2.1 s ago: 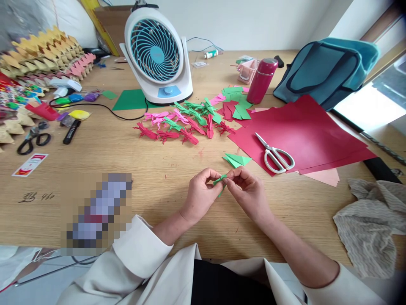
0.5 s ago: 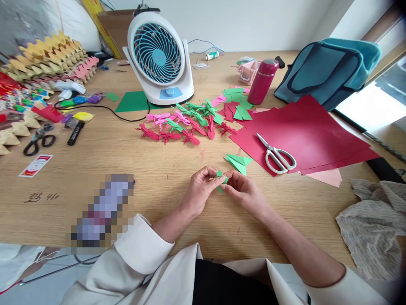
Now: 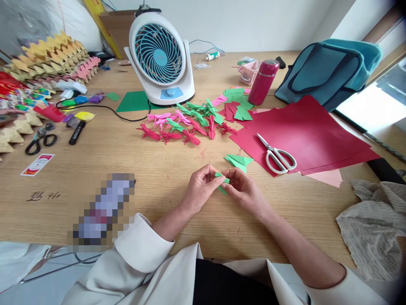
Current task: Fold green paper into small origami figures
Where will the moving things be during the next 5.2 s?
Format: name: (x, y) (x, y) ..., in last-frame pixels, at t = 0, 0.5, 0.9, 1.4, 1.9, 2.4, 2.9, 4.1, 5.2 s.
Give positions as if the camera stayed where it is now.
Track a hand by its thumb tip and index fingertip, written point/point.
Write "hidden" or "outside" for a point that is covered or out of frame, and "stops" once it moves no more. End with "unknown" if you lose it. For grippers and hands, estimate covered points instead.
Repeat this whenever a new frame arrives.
left hand: (226, 177)/(219, 182) (227, 177)/(224, 176) (224, 178)/(221, 177) (221, 177)/(221, 177) (222, 178)/(220, 178) (221, 178)/(219, 179) (221, 178)/(217, 181) (222, 177)/(223, 173) (222, 180)/(223, 183)
right hand: (220, 185)/(222, 180) (220, 186)/(227, 191) (220, 185)/(227, 191) (222, 184)/(229, 191) (222, 185)/(229, 192) (222, 186)/(229, 192) (221, 188)/(229, 194) (225, 180)/(228, 185) (226, 182)/(229, 189)

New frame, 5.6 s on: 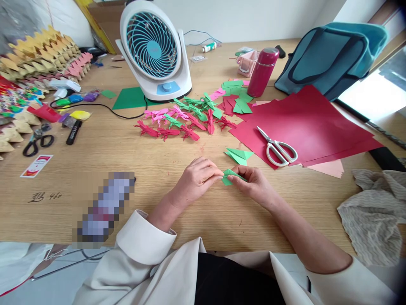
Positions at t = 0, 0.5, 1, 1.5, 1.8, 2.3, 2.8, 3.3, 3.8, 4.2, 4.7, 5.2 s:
left hand: (222, 176)/(223, 178) (221, 174)/(220, 179) (223, 175)/(222, 180) (222, 172)/(222, 170) (224, 174)/(220, 175) (224, 173)/(219, 178) (220, 164)/(217, 178) (227, 172)/(218, 178) (227, 172)/(222, 176) (226, 170)/(219, 176) (223, 168)/(222, 172) (220, 164)/(221, 166)
right hand: (227, 176)/(230, 183) (227, 176)/(231, 183) (225, 178)/(230, 184) (227, 172)/(230, 177) (223, 177)/(227, 181) (219, 182)/(227, 184) (220, 180)/(229, 183) (219, 180)/(229, 182) (218, 180)/(226, 186) (218, 182)/(224, 187) (229, 172)/(220, 183) (228, 175)/(232, 176)

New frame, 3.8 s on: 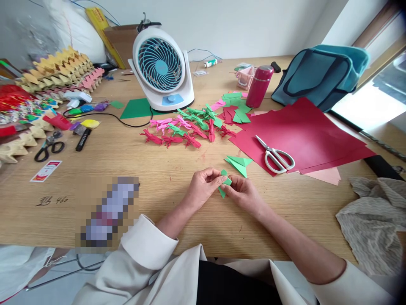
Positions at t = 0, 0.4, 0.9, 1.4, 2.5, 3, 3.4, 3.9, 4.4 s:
left hand: (227, 177)/(222, 182) (226, 176)/(220, 182) (224, 174)/(222, 178) (221, 170)/(222, 172) (223, 176)/(224, 178) (221, 176)/(219, 181) (223, 175)/(217, 182) (223, 173)/(222, 178) (226, 176)/(221, 179)
right hand: (219, 185)/(226, 192) (219, 188)/(225, 192) (229, 178)/(221, 188) (228, 180)/(232, 182) (224, 180)/(231, 182) (223, 181)/(231, 183) (223, 182)/(230, 183) (222, 184)/(229, 186) (220, 186)/(231, 187)

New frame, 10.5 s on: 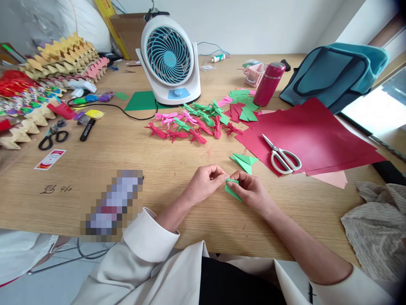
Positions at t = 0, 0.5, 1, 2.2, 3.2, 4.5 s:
small green paper origami figure: (231, 187) (231, 185) (239, 176) (228, 178) (229, 180) (227, 172)
right hand: (227, 182)/(231, 185) (227, 180)/(232, 183) (234, 177)/(239, 179) (229, 180)/(232, 178) (228, 180)/(230, 182) (237, 179)/(234, 180)

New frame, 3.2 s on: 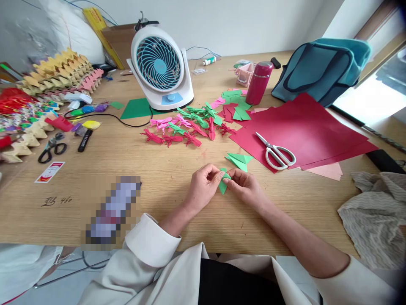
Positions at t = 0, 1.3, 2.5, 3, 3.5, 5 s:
left hand: (223, 173)/(219, 179) (227, 172)/(223, 175) (221, 174)/(222, 178) (222, 180)/(228, 171) (221, 176)/(220, 177) (224, 181)/(219, 179)
right hand: (222, 180)/(225, 182) (232, 179)/(229, 180) (229, 179)/(228, 178) (228, 175)/(229, 175) (232, 181)/(224, 174) (231, 182)/(227, 182)

